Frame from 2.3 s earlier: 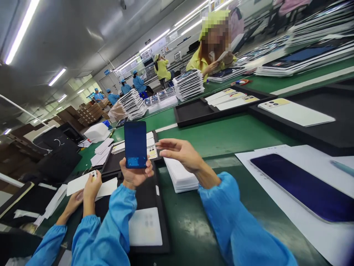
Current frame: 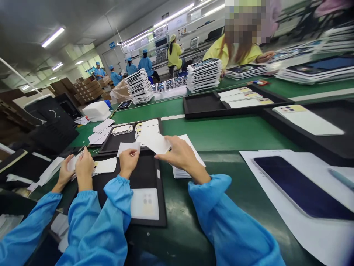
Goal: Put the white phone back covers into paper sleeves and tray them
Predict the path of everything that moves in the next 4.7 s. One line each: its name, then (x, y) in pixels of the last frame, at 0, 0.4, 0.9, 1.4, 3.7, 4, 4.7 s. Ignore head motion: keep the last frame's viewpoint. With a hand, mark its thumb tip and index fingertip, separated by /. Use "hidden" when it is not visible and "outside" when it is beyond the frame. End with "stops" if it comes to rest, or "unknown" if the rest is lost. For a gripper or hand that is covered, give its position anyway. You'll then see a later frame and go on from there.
white phone back cover: (154, 142) (154, 151) (150, 156) (150, 157) hidden (137, 153) (135, 151)
left hand: (138, 152)/(138, 152) (143, 153)/(143, 156) (82, 159)/(78, 161) (139, 151)/(138, 151) unknown
right hand: (157, 156)/(163, 142) (158, 160)/(162, 149) (157, 165)/(157, 155) (152, 168)/(157, 159) (143, 175)/(141, 157) (145, 163)/(147, 153) (148, 154)/(149, 152)

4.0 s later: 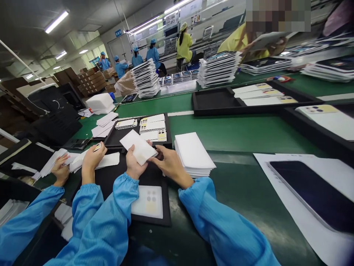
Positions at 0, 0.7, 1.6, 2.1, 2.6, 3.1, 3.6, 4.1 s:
white phone back cover: (142, 149) (140, 147) (144, 147) (148, 148) (141, 193) (145, 203) hidden hidden
white paper sleeve: (138, 146) (136, 144) (139, 145) (145, 145) (136, 194) (141, 203) (145, 200) (145, 200)
right hand: (150, 159)/(152, 149) (154, 151)/(155, 149) (149, 164)/(150, 161) (151, 154)/(153, 151) (150, 192)/(147, 185) (149, 189)/(150, 191) (202, 135)/(204, 131) (235, 127)/(237, 125)

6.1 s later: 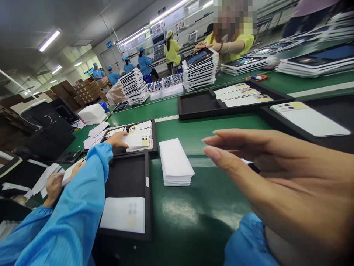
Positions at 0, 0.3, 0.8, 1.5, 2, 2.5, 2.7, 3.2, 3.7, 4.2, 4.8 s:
white phone back cover: (137, 140) (139, 141) (170, 130) (185, 116) (183, 118) (159, 134) (140, 150) (143, 162) (142, 169) (142, 167) (138, 167)
white paper sleeve: (175, 157) (175, 157) (175, 157) (175, 157) (174, 154) (109, 143) (107, 159) (116, 170) (115, 164) (117, 167) (112, 163)
left hand: (130, 147)/(129, 136) (128, 150)/(131, 131) (138, 153)/(136, 131) (174, 172)/(171, 174) (177, 168)/(173, 169) (112, 150)/(112, 152) (120, 162)/(120, 164) (134, 166)/(132, 169) (129, 167)/(131, 168) (131, 170)/(131, 167) (127, 167)/(130, 163)
right hand: (209, 146)/(214, 136) (158, 156)/(161, 136) (170, 149)/(177, 136) (180, 138)/(195, 127) (178, 139)/(193, 130) (155, 152)/(167, 136) (141, 166)/(148, 152) (148, 174)/(149, 164) (148, 181)/(149, 169) (146, 180)/(148, 168) (145, 179)/(144, 165)

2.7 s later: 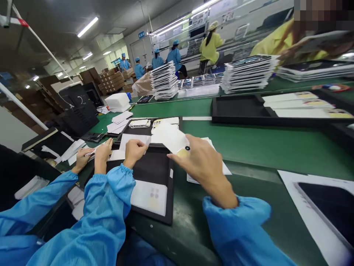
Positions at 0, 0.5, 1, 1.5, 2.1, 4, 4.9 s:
white phone back cover: (172, 138) (168, 153) (164, 159) (166, 157) (162, 156) hidden (152, 168)
white paper sleeve: (134, 141) (136, 155) (136, 149) (138, 152) (134, 147) hidden (142, 168)
left hand: (146, 147)/(145, 149) (157, 155)/(154, 157) (151, 154)/(153, 156) (152, 158)/(153, 155) (149, 154)/(152, 151) unknown
right hand: (172, 153)/(182, 142) (173, 164)/(176, 155) (171, 171)/(173, 160) (169, 169)/(174, 159) (168, 169)/(169, 155) (155, 168)/(162, 150) (160, 172)/(160, 168)

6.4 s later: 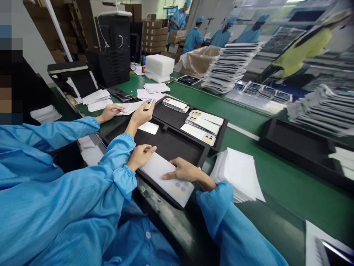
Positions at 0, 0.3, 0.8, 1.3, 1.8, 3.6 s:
stack of sleeved phone covers: (165, 178) (162, 161) (161, 160) (161, 162) (177, 172) (159, 151)
left hand: (154, 148)/(154, 148) (154, 147)/(153, 142) (155, 147)/(154, 138) (155, 148)/(156, 143) (170, 167)/(168, 148) (137, 152)/(137, 146)
right hand: (161, 179)/(166, 175) (166, 167)/(171, 165) (167, 170)/(169, 159) (171, 171)/(172, 173) (178, 175)/(174, 173) (162, 164)/(166, 142)

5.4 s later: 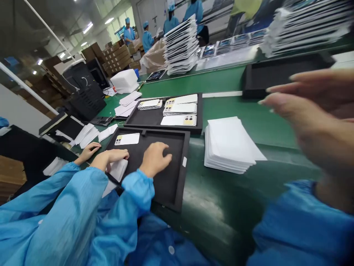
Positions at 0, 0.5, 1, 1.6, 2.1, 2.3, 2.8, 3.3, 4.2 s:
white phone back cover: (127, 139) (132, 136) (119, 128) (166, 142) hidden hidden (307, 60) (285, 68) (173, 133)
white paper sleeve: (233, 139) (233, 139) (233, 139) (233, 139) (233, 139) (233, 139) (230, 134) (224, 131) (147, 132)
left hand: (168, 154)/(168, 147) (137, 139)/(135, 135) (125, 131)/(128, 128) (150, 132)/(141, 133) (225, 151)/(219, 136) (240, 161)/(230, 153) (237, 151)/(230, 150) (217, 133)/(223, 133) (156, 137)/(157, 141)

